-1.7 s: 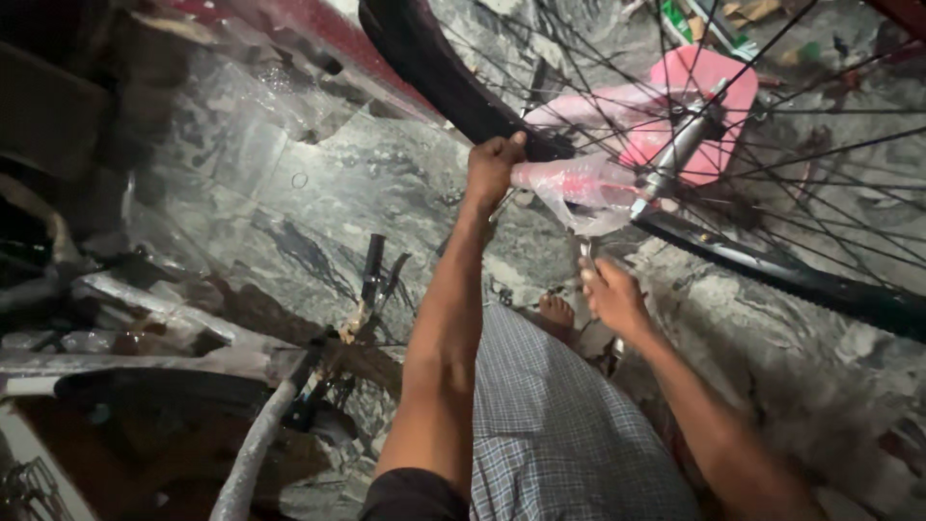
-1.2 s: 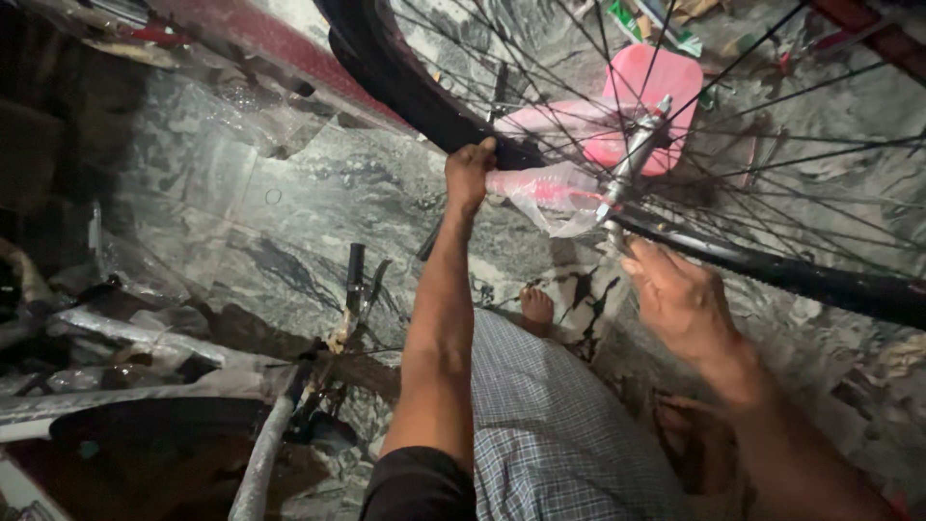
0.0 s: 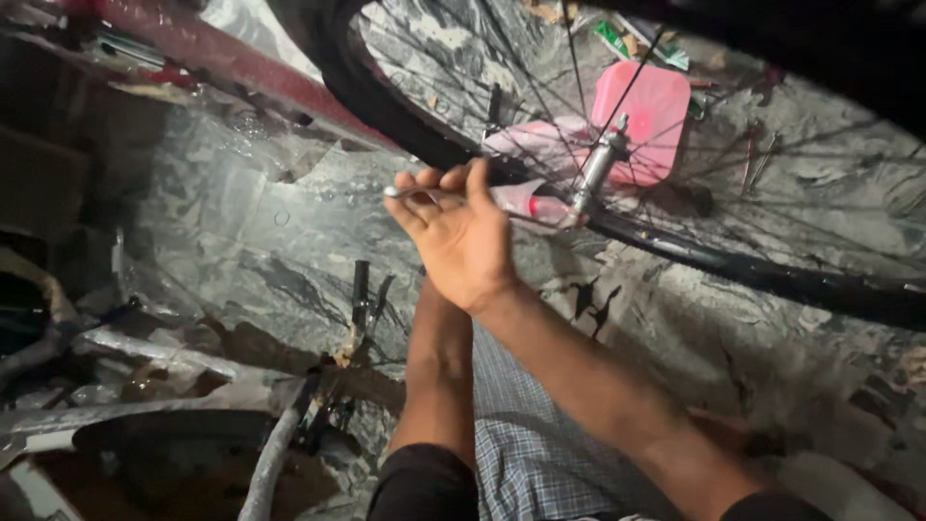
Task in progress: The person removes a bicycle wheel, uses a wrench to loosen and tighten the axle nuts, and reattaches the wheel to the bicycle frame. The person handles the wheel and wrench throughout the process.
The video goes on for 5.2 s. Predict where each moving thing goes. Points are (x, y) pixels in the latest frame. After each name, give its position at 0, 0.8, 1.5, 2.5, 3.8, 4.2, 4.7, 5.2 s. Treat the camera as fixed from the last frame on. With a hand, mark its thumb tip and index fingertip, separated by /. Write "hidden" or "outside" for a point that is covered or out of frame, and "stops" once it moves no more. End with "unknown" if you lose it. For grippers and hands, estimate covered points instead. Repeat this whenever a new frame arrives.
silver offset wrench: (485, 207) (493, 214) (593, 253) (568, 233) (642, 273) (610, 265) (618, 255) (608, 257)
bicycle wheel with black knobby tire: (599, 166) (599, 167) (589, 172) (599, 141) (592, 150) (586, 152) (578, 151) (574, 159)
left hand: (476, 156)/(477, 176) (471, 155)/(469, 176) (470, 159)/(469, 179) (551, 217)/(541, 197) (558, 208)/(540, 206) (544, 201)/(534, 201) (534, 206)/(527, 199) (529, 222)/(524, 222)
right hand: (488, 174)/(458, 188) (462, 194)/(434, 197) (600, 267)/(603, 260) (547, 210)/(540, 207) (578, 232)/(576, 212) (559, 237)/(559, 230) (559, 216)/(562, 214) (561, 244)/(565, 223)

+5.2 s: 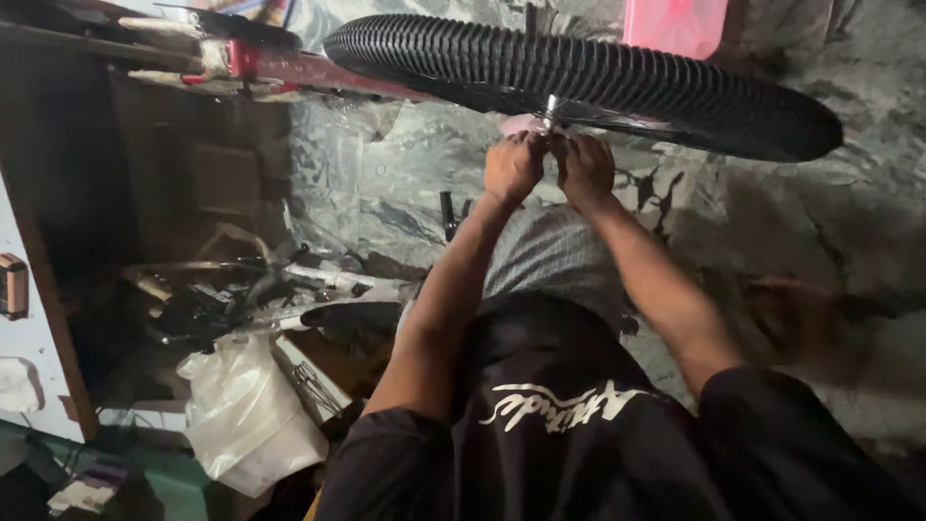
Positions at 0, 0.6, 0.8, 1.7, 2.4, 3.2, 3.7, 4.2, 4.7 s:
silver offset wrench: (608, 171) (621, 182) (619, 183) hidden (610, 192) (610, 192) (625, 192) hidden hidden
bicycle wheel with black knobby tire: (567, 90) (572, 90) (574, 92) (574, 109) (564, 103) (566, 93) (565, 94) (564, 107) (562, 98)
left hand: (540, 153)/(539, 154) (543, 158)/(534, 117) (544, 156)/(532, 119) (550, 168)/(538, 146) (541, 161)/(528, 144) (545, 166)/(531, 151) (543, 149)/(535, 145) (536, 162)/(541, 154) (540, 159)/(539, 154)
right hand: (565, 167)/(564, 148) (564, 165)/(566, 159) (564, 161)/(569, 155) (561, 165)/(560, 165) (564, 168)/(557, 163) (563, 175)/(556, 169) (566, 162)/(567, 157) (568, 156)/(567, 151) (554, 159)/(549, 148)

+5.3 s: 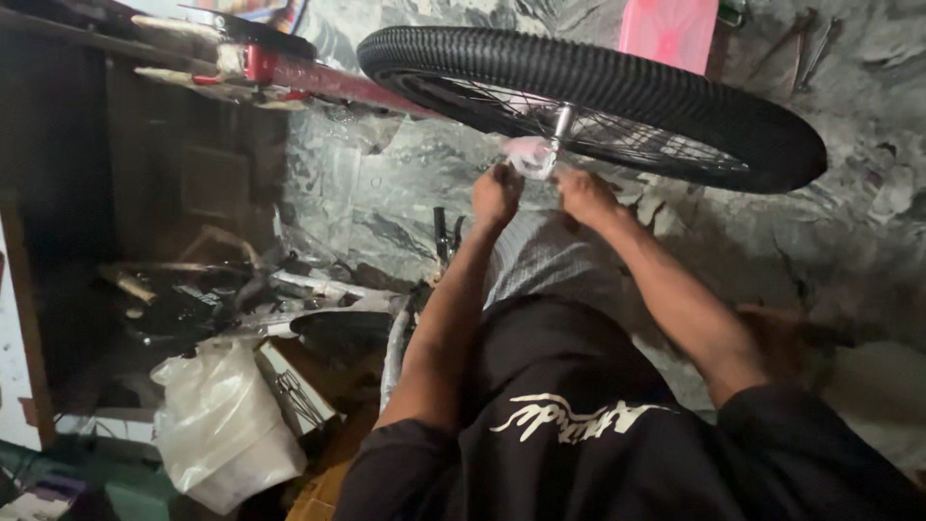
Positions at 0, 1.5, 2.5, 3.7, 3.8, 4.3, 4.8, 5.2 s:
silver offset wrench: (608, 188) (618, 54) (613, 83) (605, 63) (604, 68) (602, 60) stops
right hand: (564, 183)/(560, 177) (625, 47)/(604, 44) (642, 99)/(650, 92) (618, 72)/(623, 71) (611, 65)/(610, 61) (609, 56)/(594, 56) (605, 54)/(595, 48) (602, 50)/(596, 60)

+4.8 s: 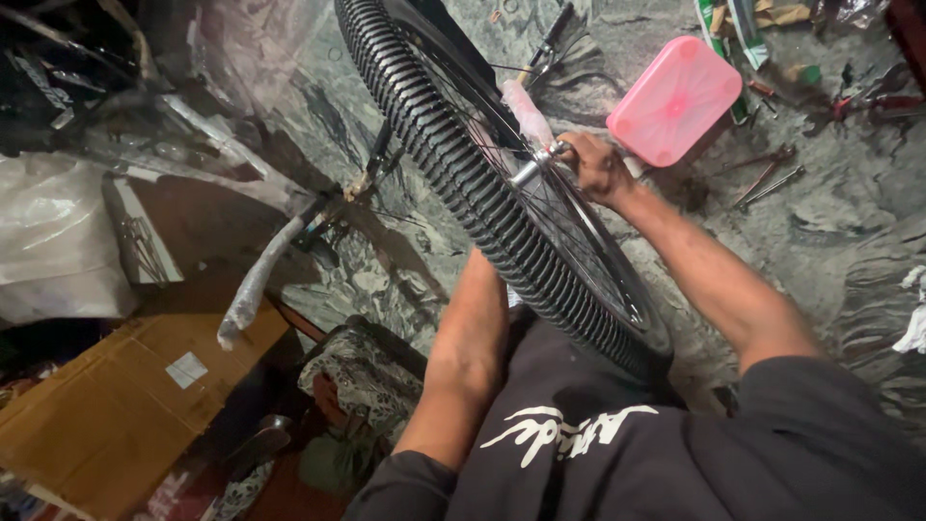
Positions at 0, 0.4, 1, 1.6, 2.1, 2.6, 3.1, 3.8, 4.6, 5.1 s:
silver offset wrench: (567, 153) (566, 154) (568, 146) (569, 135) (567, 137) (576, 153) (566, 155) (575, 150) (566, 157) (607, 125)
right hand: (566, 150)/(562, 137) (565, 145)/(559, 144) (577, 123)/(571, 153) (564, 114)/(562, 130) (566, 113)/(568, 136) (572, 151)/(569, 148) (562, 157)/(578, 176) (574, 138)/(570, 148) (561, 154)/(560, 157) (618, 113)/(591, 140)

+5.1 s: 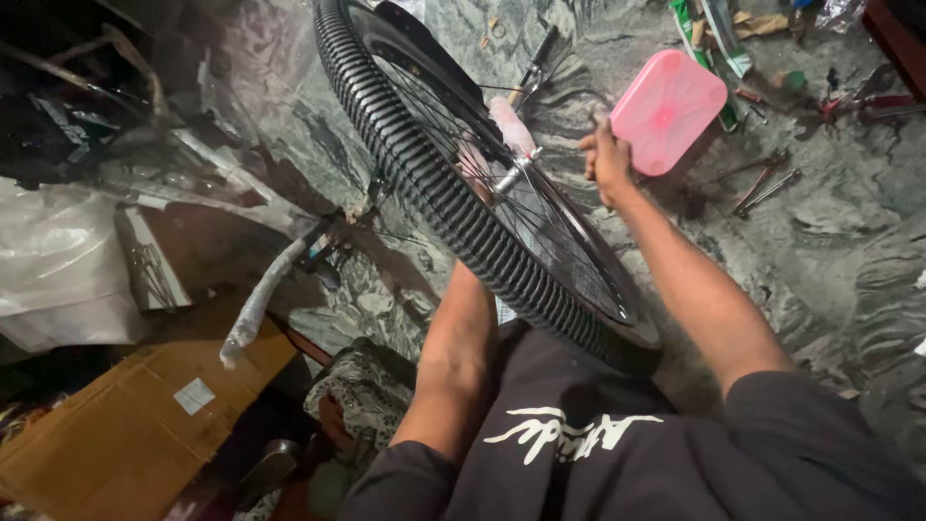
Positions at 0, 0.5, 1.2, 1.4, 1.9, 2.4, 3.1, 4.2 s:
silver offset wrench: (598, 133) (656, 278) (459, 239) (459, 231) (486, 244) (396, 260) (471, 281) (457, 255)
bicycle wheel with black knobby tire: hidden hidden (534, 189) (541, 190) (544, 195) (551, 200) (541, 196) (549, 199)
right hand: (607, 121)/(583, 149) (651, 282)/(661, 287) (456, 244)/(461, 241) (451, 234)/(453, 232) (485, 246)/(482, 253) (384, 281)/(392, 270) (478, 322)/(489, 299) (458, 271)/(467, 273)

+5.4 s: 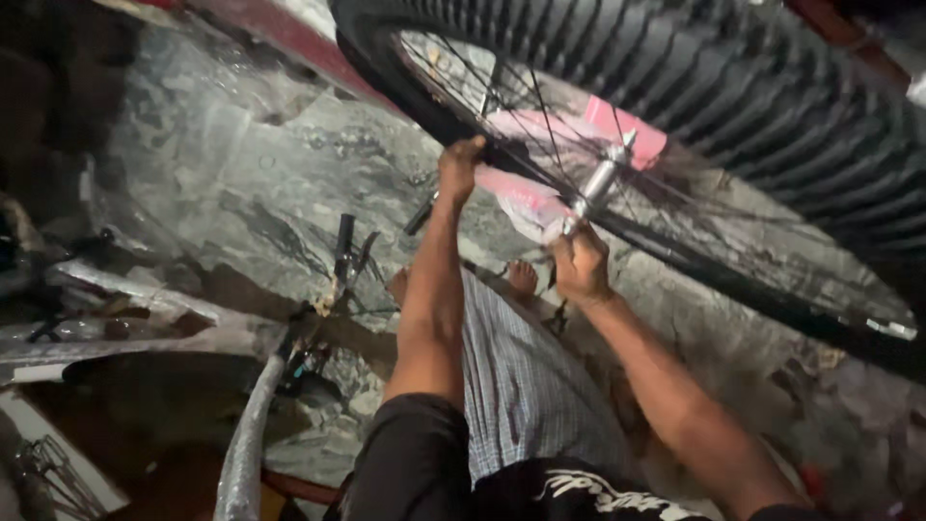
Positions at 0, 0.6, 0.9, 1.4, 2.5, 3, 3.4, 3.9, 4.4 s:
bicycle wheel with black knobby tire: (602, 174) (598, 169) (600, 160) (591, 142) (625, 142) (607, 132) (611, 142) (601, 151) (595, 147)
left hand: (478, 142)/(478, 157) (532, 219)/(518, 199) (555, 208)/(549, 204) (564, 206)/(559, 206) (587, 204)/(579, 198) (571, 193)/(564, 189) (575, 200)/(572, 203) (573, 204)/(566, 205) (574, 210)/(581, 199)
right hand: (562, 238)/(560, 226) (563, 234)/(562, 225) (572, 237)/(573, 230) (561, 218)/(579, 224) (601, 215)/(594, 194) (586, 202)/(585, 199) (591, 212)/(596, 214) (588, 216)/(584, 203) (583, 219)/(587, 217)

